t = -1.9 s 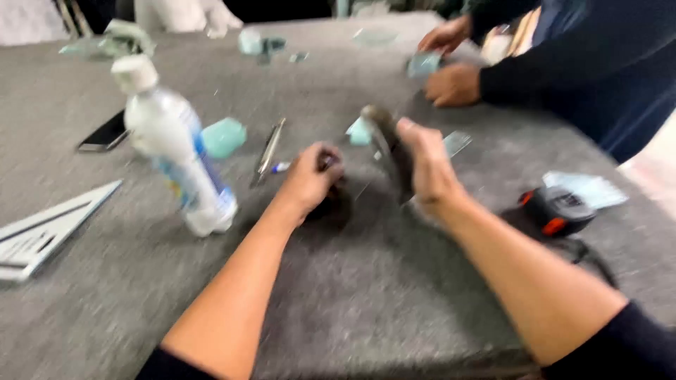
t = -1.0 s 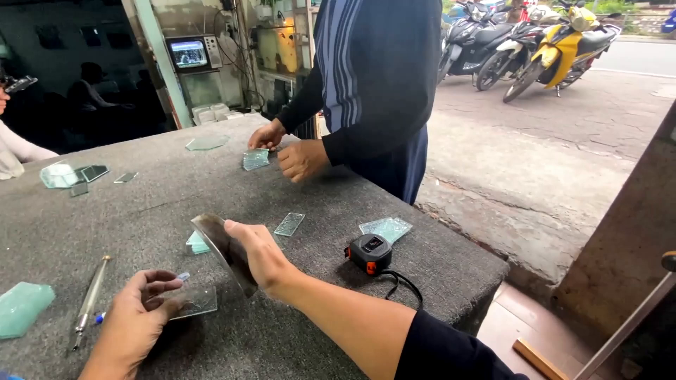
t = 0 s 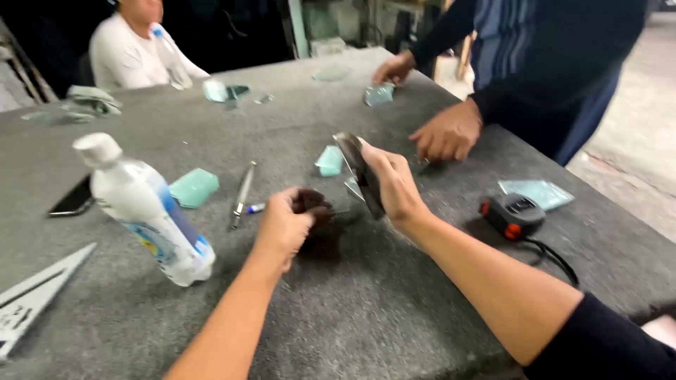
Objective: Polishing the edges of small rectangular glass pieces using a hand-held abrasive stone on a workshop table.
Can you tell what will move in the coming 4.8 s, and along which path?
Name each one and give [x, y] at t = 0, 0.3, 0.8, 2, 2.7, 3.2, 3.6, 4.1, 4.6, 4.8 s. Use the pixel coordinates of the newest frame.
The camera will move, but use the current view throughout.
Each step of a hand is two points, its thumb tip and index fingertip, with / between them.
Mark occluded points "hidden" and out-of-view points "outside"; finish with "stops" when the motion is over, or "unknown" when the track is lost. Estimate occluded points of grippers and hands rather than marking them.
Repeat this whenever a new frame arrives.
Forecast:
round dark abrasive stone disc: [358, 174] [331, 178] [370, 159] [484, 84] [421, 119] [376, 140] [329, 174] [352, 169] [337, 171] [347, 178]
small rectangular glass piece: [334, 209] [313, 195] [318, 178] [432, 197] [455, 199] stops
small rectangular glass piece: hidden hidden hidden [368, 179] [365, 183] [327, 164] [310, 177] [340, 186] [334, 184] [331, 184]
left hand: [321, 194]/[314, 182] [320, 194]/[316, 198] [318, 185]/[317, 186] [431, 187]/[435, 173] [367, 196]/[344, 175] [330, 159]/[324, 162] [329, 172]/[330, 187] [341, 194]/[337, 198] [336, 196]/[329, 194] [341, 190]/[334, 200]
right hand: [359, 132]/[342, 130] [334, 178]/[329, 141] [375, 134]/[379, 117] [516, 77]/[502, 46] [447, 98]/[434, 78] [385, 126]/[386, 99] [332, 169]/[332, 139] [360, 146]/[355, 135] [348, 159]/[346, 142] [351, 158]/[347, 142]

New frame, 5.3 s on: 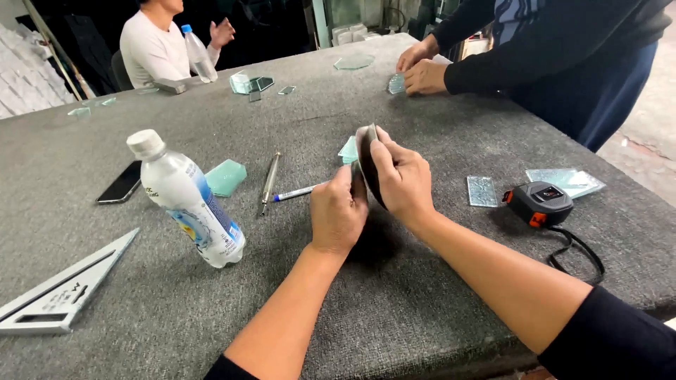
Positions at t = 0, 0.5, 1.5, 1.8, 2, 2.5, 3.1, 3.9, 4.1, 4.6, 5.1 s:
round dark abrasive stone disc: [370, 167] [364, 168] [392, 148] [344, 185] [326, 208] [338, 197] [332, 214] [334, 207] [329, 209] [367, 164] [348, 179]
small rectangular glass piece: [353, 177] [352, 186] [345, 174] [318, 193] [322, 202] [331, 223] [325, 231] [331, 231] [334, 224] [343, 208] [341, 201]
left hand: [359, 177]/[358, 190] [369, 178]/[365, 188] [325, 166]/[333, 166] [312, 166]/[329, 175] [317, 167]/[333, 177] [329, 169]/[343, 184] [336, 171]/[344, 189] [350, 175]/[351, 197] [353, 178]/[352, 199] [354, 178]/[348, 200] [326, 177]/[339, 179]
right hand: [373, 144]/[370, 132] [372, 159]/[369, 130] [402, 128]/[396, 106] [359, 188]/[341, 150] [342, 219]/[316, 174] [349, 206]/[332, 167] [342, 225]/[322, 184] [344, 223]/[327, 179] [344, 224]/[325, 180] [368, 163]/[366, 133] [352, 181]/[345, 152]

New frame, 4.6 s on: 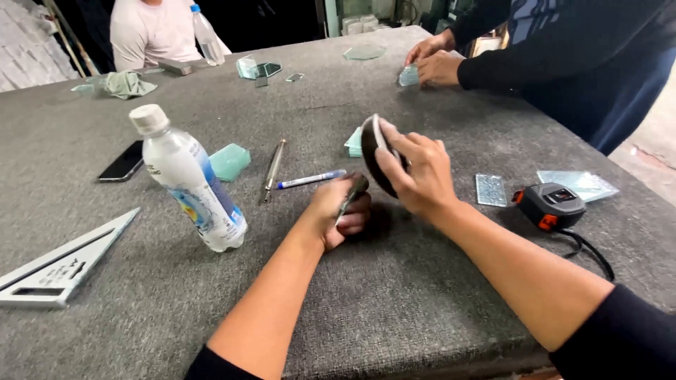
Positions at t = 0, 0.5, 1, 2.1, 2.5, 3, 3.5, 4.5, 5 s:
round dark abrasive stone disc: [378, 156] [358, 170] [371, 162] [369, 160] [366, 167] [368, 168] [363, 173] [373, 158] [374, 157]
small rectangular glass piece: [350, 201] [348, 193] [346, 186] [348, 185] [346, 186] [351, 187] [350, 189] [365, 189] [336, 172]
left hand: [362, 170]/[355, 192] [334, 167]/[347, 170] [334, 161]/[353, 170] [339, 162]/[344, 167] [339, 168]/[343, 167] [341, 167]/[342, 167] [341, 173]/[346, 171] [354, 173]/[357, 172] [331, 160]/[346, 179]
right hand: [380, 155]/[379, 124] [363, 173]/[356, 142] [374, 169]/[372, 126] [364, 173]/[369, 137] [366, 176]/[370, 143] [367, 171]/[371, 141] [362, 179]/[366, 148] [375, 163]/[380, 134] [386, 165]/[376, 115]

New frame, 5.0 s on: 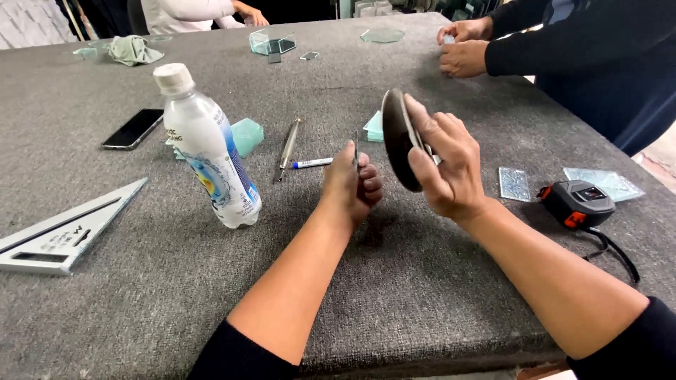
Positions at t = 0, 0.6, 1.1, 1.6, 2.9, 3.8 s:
round dark abrasive stone disc: [400, 139] [378, 152] [390, 151] [387, 149] [438, 129] [537, 291]
small rectangular glass piece: [356, 154] hidden hidden hidden [394, 191] [468, 203]
left hand: [348, 143]/[363, 163] [379, 151]/[377, 177] [401, 150]/[394, 176] [384, 161]/[376, 181] [383, 189]/[375, 184] [255, 149]/[158, 135]
right hand: [412, 149]/[406, 95] [382, 174]/[383, 112] [394, 175]/[398, 115] [392, 169]/[394, 110] [459, 106]/[438, 92] [590, 316]/[519, 225]

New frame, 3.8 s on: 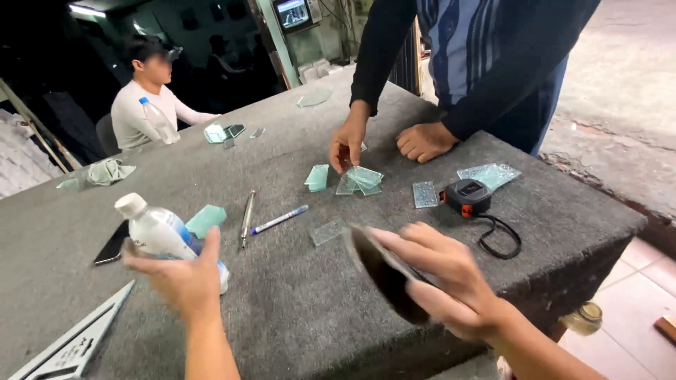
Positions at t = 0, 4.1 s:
white plastic drink bottle with blue label: [171, 243] [232, 232]
left hand: [211, 229]/[132, 242] [343, 203]/[343, 211]
right hand: [411, 280]/[372, 234] [618, 311]/[614, 263]

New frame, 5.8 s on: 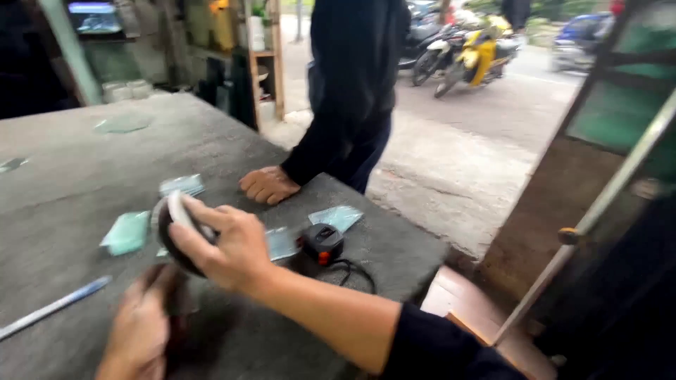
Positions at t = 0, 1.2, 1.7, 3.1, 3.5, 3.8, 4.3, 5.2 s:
round dark abrasive stone disc: [177, 233] [191, 259] [190, 268] [181, 251] [191, 269] [181, 258] [173, 279] [142, 273]
small rectangular glass piece: [184, 297] [187, 290] hidden [184, 304] [194, 307] [187, 302] [171, 298] hidden
left hand: [173, 265]/[184, 258] [153, 269]/[181, 263] [147, 263]/[168, 254] [169, 273]/[196, 277] [174, 265]/[203, 268] [174, 266]/[197, 259] [159, 271]/[182, 254] [170, 264]/[169, 288]
right hand: [178, 229]/[182, 196] [174, 246]/[180, 219] [169, 254]/[174, 229] [175, 240]/[175, 209] [182, 257]/[181, 226] [174, 254]/[174, 219] [168, 278]/[161, 244] [155, 284]/[134, 233]

